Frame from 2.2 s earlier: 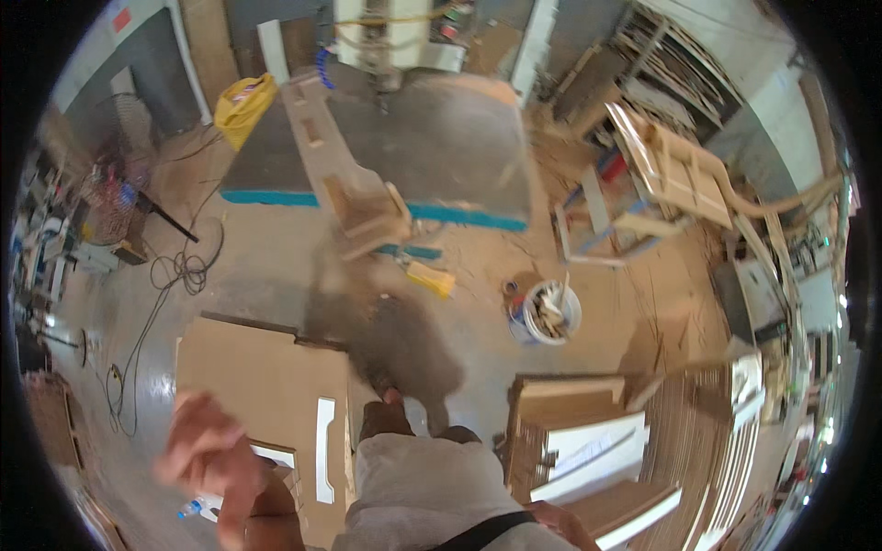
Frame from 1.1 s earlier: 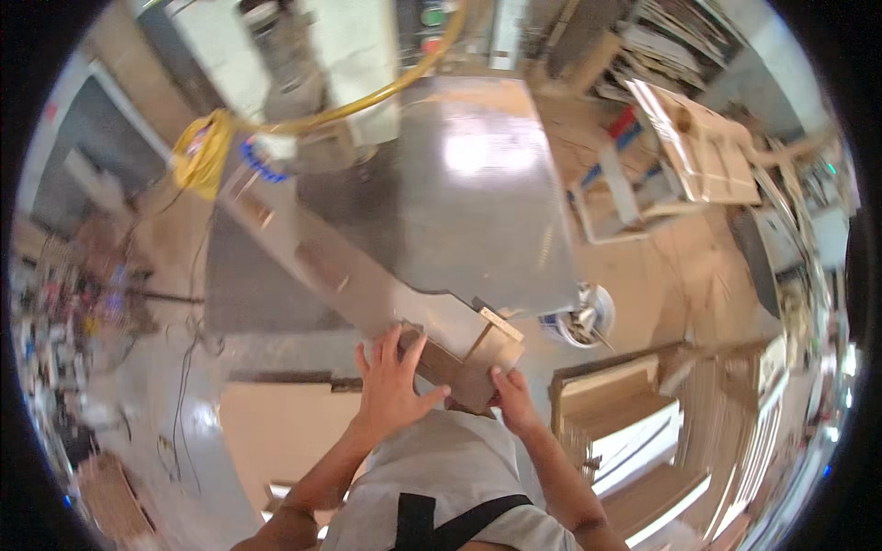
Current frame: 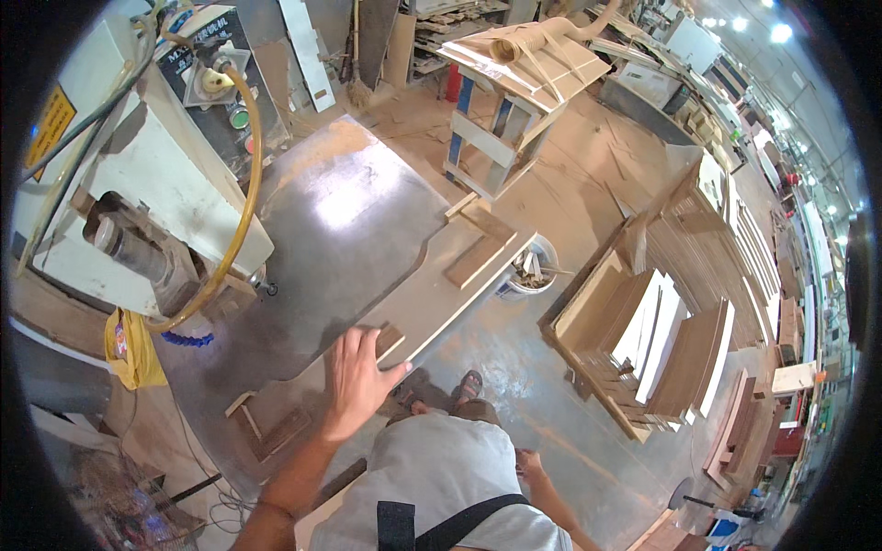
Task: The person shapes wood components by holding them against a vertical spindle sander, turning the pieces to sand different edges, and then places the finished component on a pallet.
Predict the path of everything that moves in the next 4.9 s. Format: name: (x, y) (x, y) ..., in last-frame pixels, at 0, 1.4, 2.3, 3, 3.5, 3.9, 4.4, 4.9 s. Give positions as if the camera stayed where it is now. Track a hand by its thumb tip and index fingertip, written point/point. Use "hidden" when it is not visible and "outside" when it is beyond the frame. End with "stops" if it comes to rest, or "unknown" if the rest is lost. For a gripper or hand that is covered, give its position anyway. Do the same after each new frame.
brown wooden template jig with stop blocks: (391, 322) (413, 294) (354, 89) (396, 133) (372, 327) (399, 315) (457, 309) (457, 309)
left hand: (405, 367)/(377, 329) (427, 353)/(405, 303) (325, 175)/(320, 142) (363, 234)/(328, 205) (349, 381)/(343, 341) (357, 369)/(349, 333) (418, 416)/(409, 410) (436, 435)/(422, 434)
right hand: (512, 446)/(510, 448) (520, 393)/(517, 395) (523, 417)/(520, 419) (526, 422)/(524, 422) (517, 440)/(513, 442) (533, 458)/(530, 462) (668, 412)/(672, 420) (681, 407)/(692, 422)

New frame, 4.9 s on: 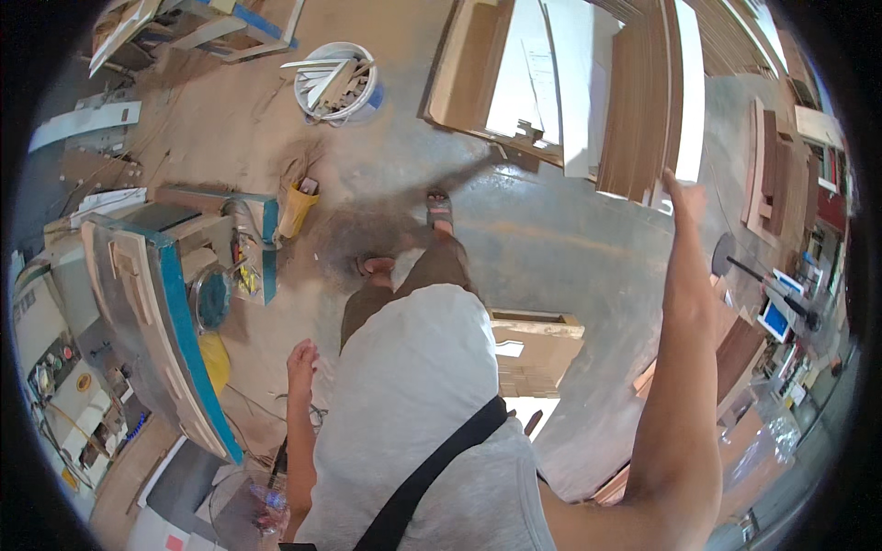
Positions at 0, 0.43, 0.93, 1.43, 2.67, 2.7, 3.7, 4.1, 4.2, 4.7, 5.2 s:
brown wooden template jig with stop blocks: (149, 337) (149, 337) (149, 337) (149, 337) (149, 337) (149, 337) (149, 337) (190, 374) (218, 333) (225, 324) (221, 402)
long white board: (692, 85) (707, 84) (297, 143) (220, 367) (188, 389) (190, 397) (175, 388) (163, 395) (164, 398) (164, 390) (178, 448)
left hand: (311, 344)/(311, 341) (330, 325)/(326, 317) (255, 318)/(265, 289) (213, 419)/(206, 412) (230, 442)/(228, 437) (233, 446)/(231, 442) (222, 410)/(214, 413) (227, 409)/(212, 411) (233, 410)/(213, 415) (229, 410)/(208, 413) (259, 451)/(228, 451)
right hand: (663, 172)/(692, 191) (690, 173)/(723, 187) (621, 192)/(633, 136) (321, 248)/(243, 216) (164, 274)/(129, 281) (165, 281)/(131, 286) (180, 276)/(152, 266) (187, 297)/(159, 269) (188, 296)/(156, 270) (179, 265)/(162, 220) (207, 361)/(180, 331)

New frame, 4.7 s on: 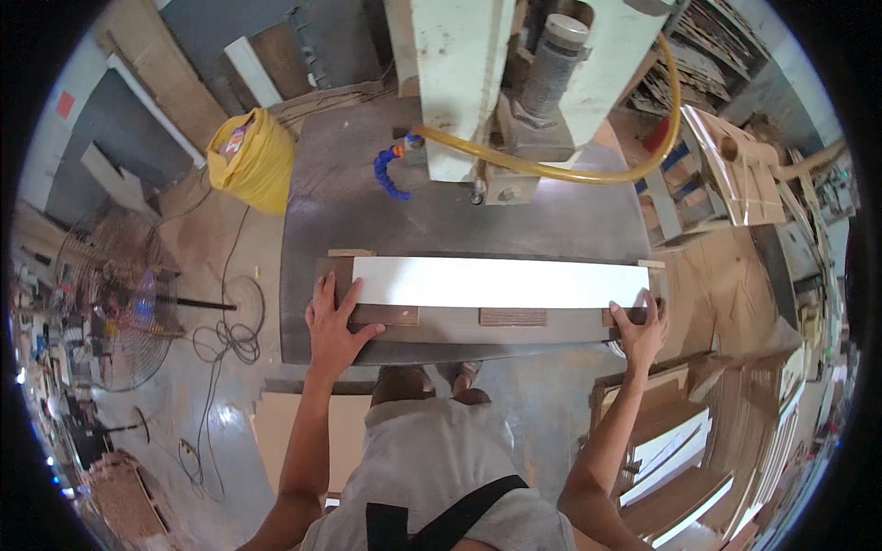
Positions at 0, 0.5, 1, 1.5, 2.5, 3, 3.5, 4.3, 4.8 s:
brown wooden template jig with stop blocks: (496, 317) (389, 316) (370, 279) (373, 271) (390, 262) (392, 257) (396, 255) (408, 249) (414, 248)
long white board: (502, 282) (399, 282) (378, 249) (379, 241) (395, 232) (402, 229) (401, 226) (408, 222) (414, 221)
left hand: (380, 328)/(358, 283) (278, 346)/(258, 288) (276, 323)/(253, 272) (277, 322)/(254, 271) (289, 309)/(266, 257) (291, 304)/(270, 255) (296, 302)/(275, 252) (302, 295)/(283, 244) (306, 292)/(288, 240)
right hand: (611, 306)/(645, 288) (494, 324)/(543, 296) (481, 276)/(525, 247) (481, 265)/(522, 234) (505, 261)/(545, 233) (503, 257)/(541, 232) (507, 252)/(546, 226) (512, 249)/(548, 218) (519, 248)/(556, 221)

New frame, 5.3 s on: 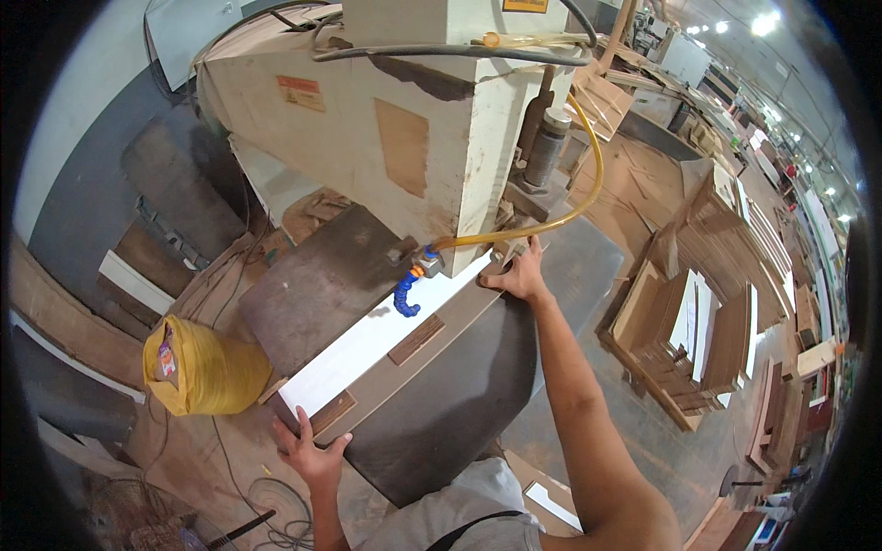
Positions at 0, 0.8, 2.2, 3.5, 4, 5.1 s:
brown wooden template jig with stop blocks: (412, 340) (420, 336) (430, 330) (437, 323) (443, 319) (454, 309)
long white board: (391, 321) (396, 320) (406, 314) (416, 310) (423, 306) (433, 299)
left hand: (345, 442)/(298, 410) (358, 437)/(304, 405) (370, 431)/(316, 400) (374, 424)/(322, 393) (383, 418)/(329, 386) (393, 410)/(338, 375)
right hand: (484, 283)/(495, 239) (491, 280)/(502, 239) (502, 275)/(512, 234) (503, 269)/(517, 244) (509, 265)/(523, 239) (520, 253)/(527, 222)

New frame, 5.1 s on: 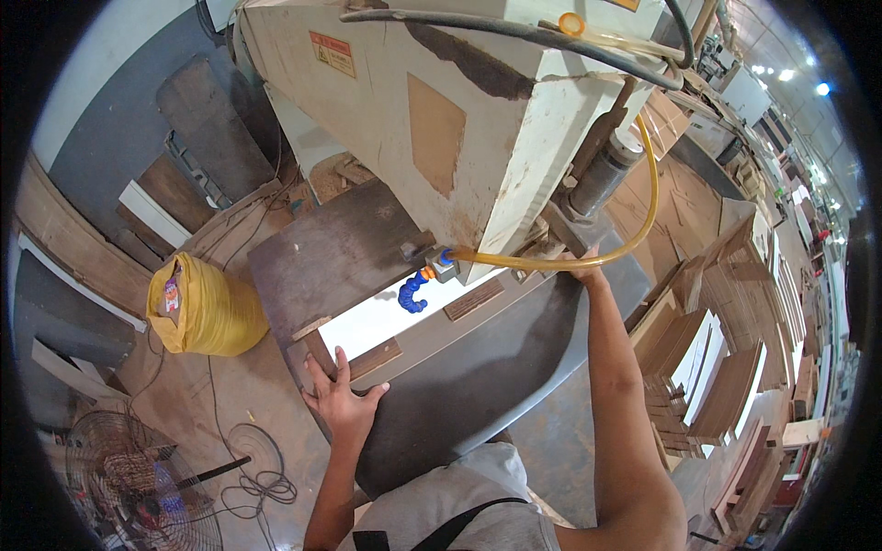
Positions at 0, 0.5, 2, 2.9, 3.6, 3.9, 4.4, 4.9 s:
brown wooden template jig with stop blocks: (469, 302) (474, 299) (484, 293) (489, 304) (495, 297) (497, 292) (500, 288) (502, 287)
left hand: (385, 392)/(337, 348) (392, 389)/(344, 346) (405, 382)/(357, 339) (416, 376)/(367, 333) (425, 370)/(379, 328) (426, 369)/(379, 327) (430, 366)/(382, 325) (436, 361)/(387, 324)
right hand: (548, 256)/(562, 224) (552, 258)/(568, 220) (557, 249)/(571, 213) (564, 242)/(578, 207) (570, 233)/(582, 204) (572, 234)/(582, 203) (572, 232)/(584, 200) (574, 228)/(585, 197)

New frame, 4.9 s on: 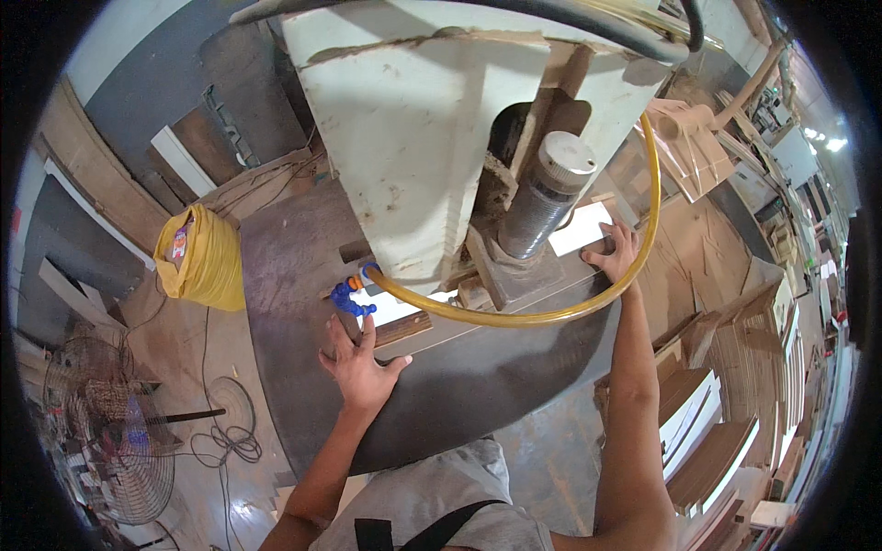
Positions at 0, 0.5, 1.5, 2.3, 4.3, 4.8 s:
brown wooden template jig with stop blocks: (493, 303) (494, 303) (507, 298) (521, 290) (523, 325) (525, 340)
long white board: (452, 296) (467, 288) (441, 293) (503, 268) (520, 303) (527, 319)
right hand: (586, 257)/(605, 226) (592, 254)/(610, 223) (593, 248)/(610, 218) (608, 263)/(626, 237) (628, 348)/(653, 332) (622, 375)/(651, 362)

